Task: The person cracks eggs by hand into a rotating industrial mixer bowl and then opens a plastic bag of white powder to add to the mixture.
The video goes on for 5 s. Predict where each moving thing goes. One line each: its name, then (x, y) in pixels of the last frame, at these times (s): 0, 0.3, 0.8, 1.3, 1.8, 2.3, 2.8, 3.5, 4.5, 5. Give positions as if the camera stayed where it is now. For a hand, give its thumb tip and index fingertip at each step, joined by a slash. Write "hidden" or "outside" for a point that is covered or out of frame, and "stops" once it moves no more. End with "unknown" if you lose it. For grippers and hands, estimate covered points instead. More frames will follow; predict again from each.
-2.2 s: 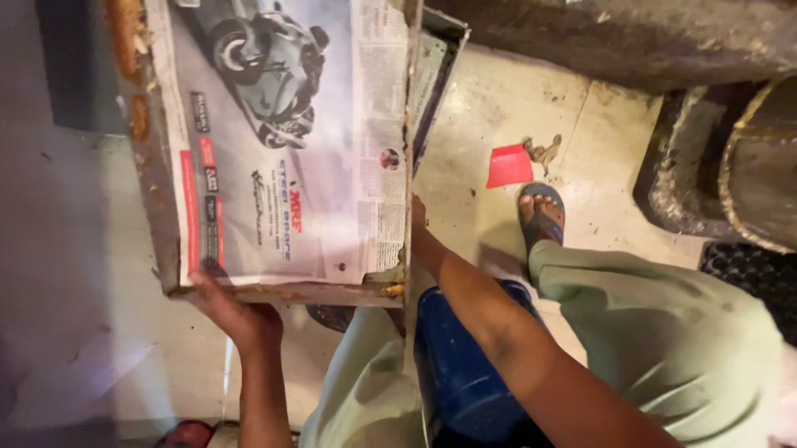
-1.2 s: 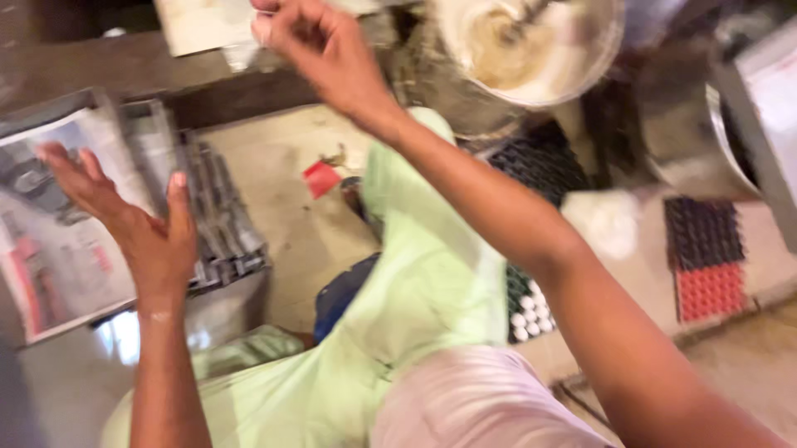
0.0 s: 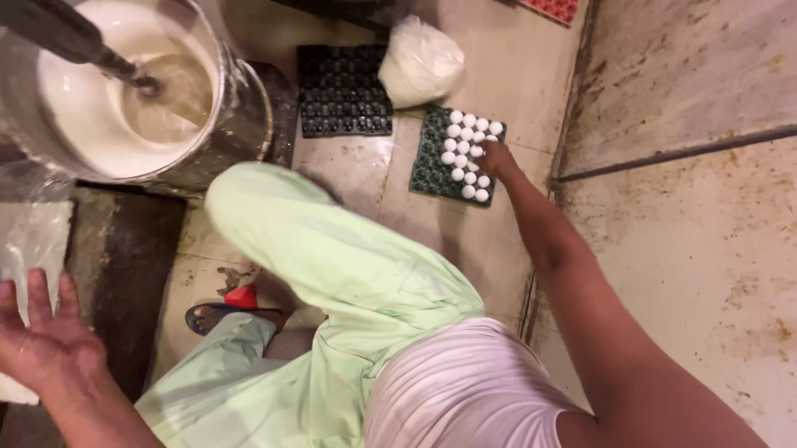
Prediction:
white egg: (447, 158) (447, 158) (464, 193) (469, 192) (292, 68) (184, 114) (150, 120) (135, 126) hidden hidden
left hand: outside (22, 282)/(24, 280) (90, 206)/(19, 226) (85, 214)/(14, 229) (116, 162)/(41, 145) (152, 161)/(112, 125) (152, 137)/(128, 106) (115, 137)/(114, 121) (137, 222)/(93, 200) (142, 223)/(89, 207)
right hand: (466, 161)/(472, 142) (446, 179)/(464, 171) (454, 177)/(468, 183) (455, 179)/(464, 181) (287, 90)/(274, 60) (150, 115)/(165, 109) (152, 136)/(115, 102) (124, 155)/(93, 108) (483, 128)/(487, 122) (469, 191)/(481, 195)

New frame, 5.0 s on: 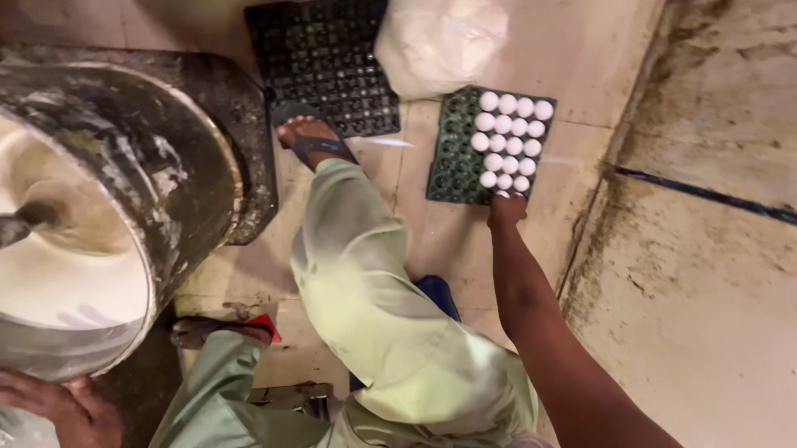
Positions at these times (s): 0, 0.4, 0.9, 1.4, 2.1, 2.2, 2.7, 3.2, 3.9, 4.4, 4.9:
white egg: (502, 195) (502, 214) (59, 370) (6, 376) outside outside outside outside hidden hidden hidden
white egg: hidden hidden hidden hidden hidden hidden hidden hidden hidden (511, 186) (498, 216)
left hand: (81, 373)/(5, 370) (65, 362)/outside (34, 348)/outside (19, 355)/outside (29, 331)/outside (26, 329)/outside (12, 326)/outside outside (73, 317)/outside (42, 357)/(3, 342) outside
right hand: (498, 187)/(514, 186) (500, 200)/(517, 201) (124, 340)/(95, 283) (117, 310)/(108, 269) (15, 343)/outside (24, 336)/outside outside (14, 354)/outside (505, 125)/(500, 113) (494, 176)/(513, 162) (502, 199)/(509, 197)

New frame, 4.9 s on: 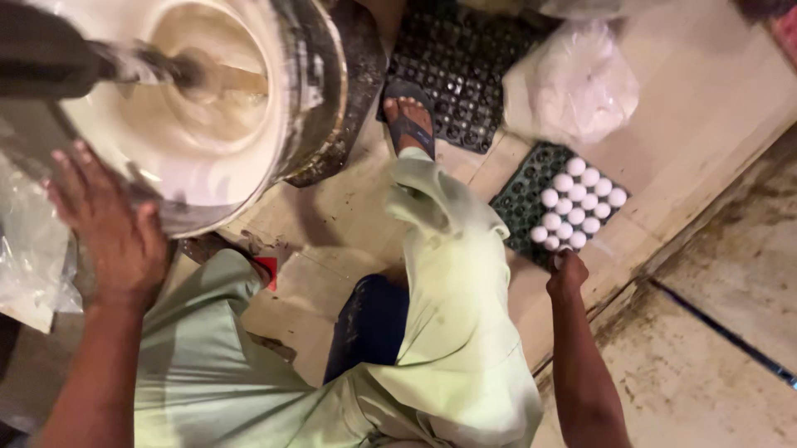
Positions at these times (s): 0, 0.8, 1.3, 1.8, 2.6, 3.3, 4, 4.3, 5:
white egg: (564, 253) (210, 190) (142, 145) (118, 136) hidden hidden hidden hidden hidden
white egg: (552, 220) (552, 220) (552, 220) (552, 220) (552, 220) (552, 220) (563, 207) (559, 208) (428, 190)
left hand: (149, 202)/(89, 152) (171, 206)/(129, 159) (150, 169)/(125, 126) (130, 158)/(97, 122) outside (147, 182)/(76, 144) (175, 192)/(125, 149) (170, 185)/(114, 131) (183, 169)/(130, 124)
right hand: (566, 241)/(572, 242) (194, 203)/(185, 166) (132, 159)/(128, 117) (119, 156)/(90, 115) (164, 154)/(153, 58) (596, 153)/(591, 152) (562, 195)/(577, 201) (554, 195)/(579, 204) (231, 183)/(230, 141)

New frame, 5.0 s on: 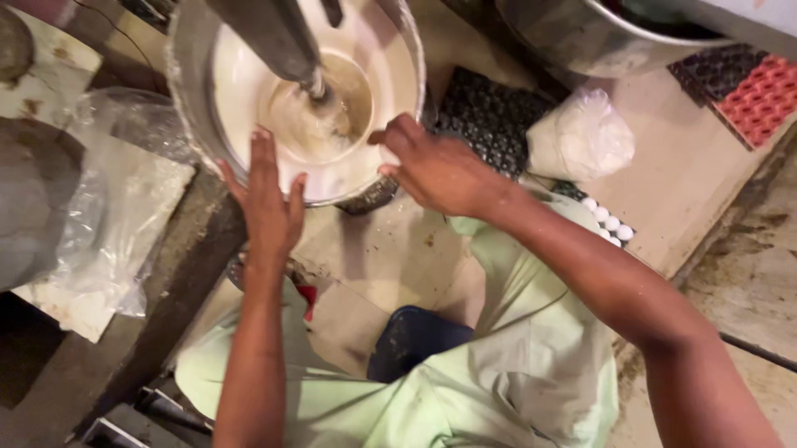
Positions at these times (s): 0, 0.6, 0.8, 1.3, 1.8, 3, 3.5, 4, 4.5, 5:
white egg: (484, 198) (318, 136) (308, 135) (303, 125) (282, 121) outside hidden hidden hidden hidden
white egg: (555, 183) (555, 183) (555, 183) (555, 183) (555, 183) (555, 183) (555, 183) (555, 183) (562, 166) (570, 171)
left hand: (303, 171)/(264, 130) (314, 151)/(298, 111) (316, 145)/(304, 107) (302, 139)/(294, 110) (287, 133)/(277, 100) outside (207, 194)/(110, 173) (279, 199)/(191, 174) (297, 209)/(210, 184) (304, 199)/(224, 160)
right hand: (387, 168)/(382, 137) (317, 127)/(307, 115) (317, 135)/(310, 103) (331, 140)/(296, 103) (335, 144)/(277, 110) (365, 134)/(344, 54) (484, 96)/(476, 48) (533, 193)/(544, 189) (544, 172)/(561, 173) (564, 171)/(559, 174)

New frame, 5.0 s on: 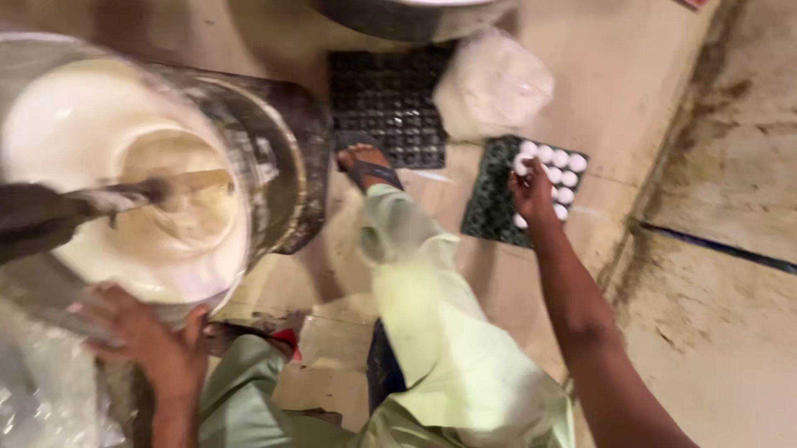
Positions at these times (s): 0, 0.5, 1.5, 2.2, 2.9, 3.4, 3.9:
white egg: (523, 164) (229, 281) (170, 261) (165, 258) (164, 248) (129, 261) (148, 271)
left hand: (207, 299)/(108, 282) (226, 292)/(142, 260) (164, 288)/(126, 256) (157, 274)/(138, 243) (156, 261)/(140, 230) (137, 285)/(96, 250) (162, 288)/(121, 260)
right hand: (528, 152)/(524, 156) (220, 309)/(203, 274) (144, 274)/(155, 242) (155, 277)/(148, 242) (165, 261)/(145, 230) (175, 266)/(88, 263) (180, 284)/(93, 260)

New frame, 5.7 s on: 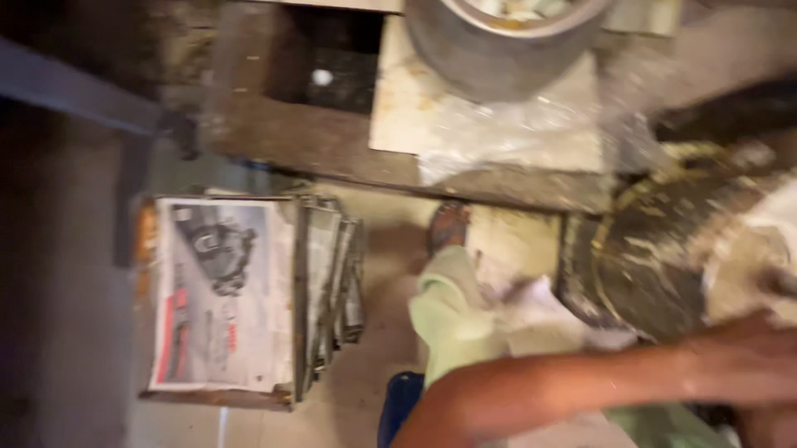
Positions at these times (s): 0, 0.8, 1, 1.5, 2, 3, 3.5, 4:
left hand: (793, 394)/outside (721, 349)/(760, 306) (731, 371)/(762, 315) (670, 366)/(706, 303) (703, 366)/(754, 308) outside outside outside
right hand: (763, 308)/outside outside outside outside outside outside outside outside

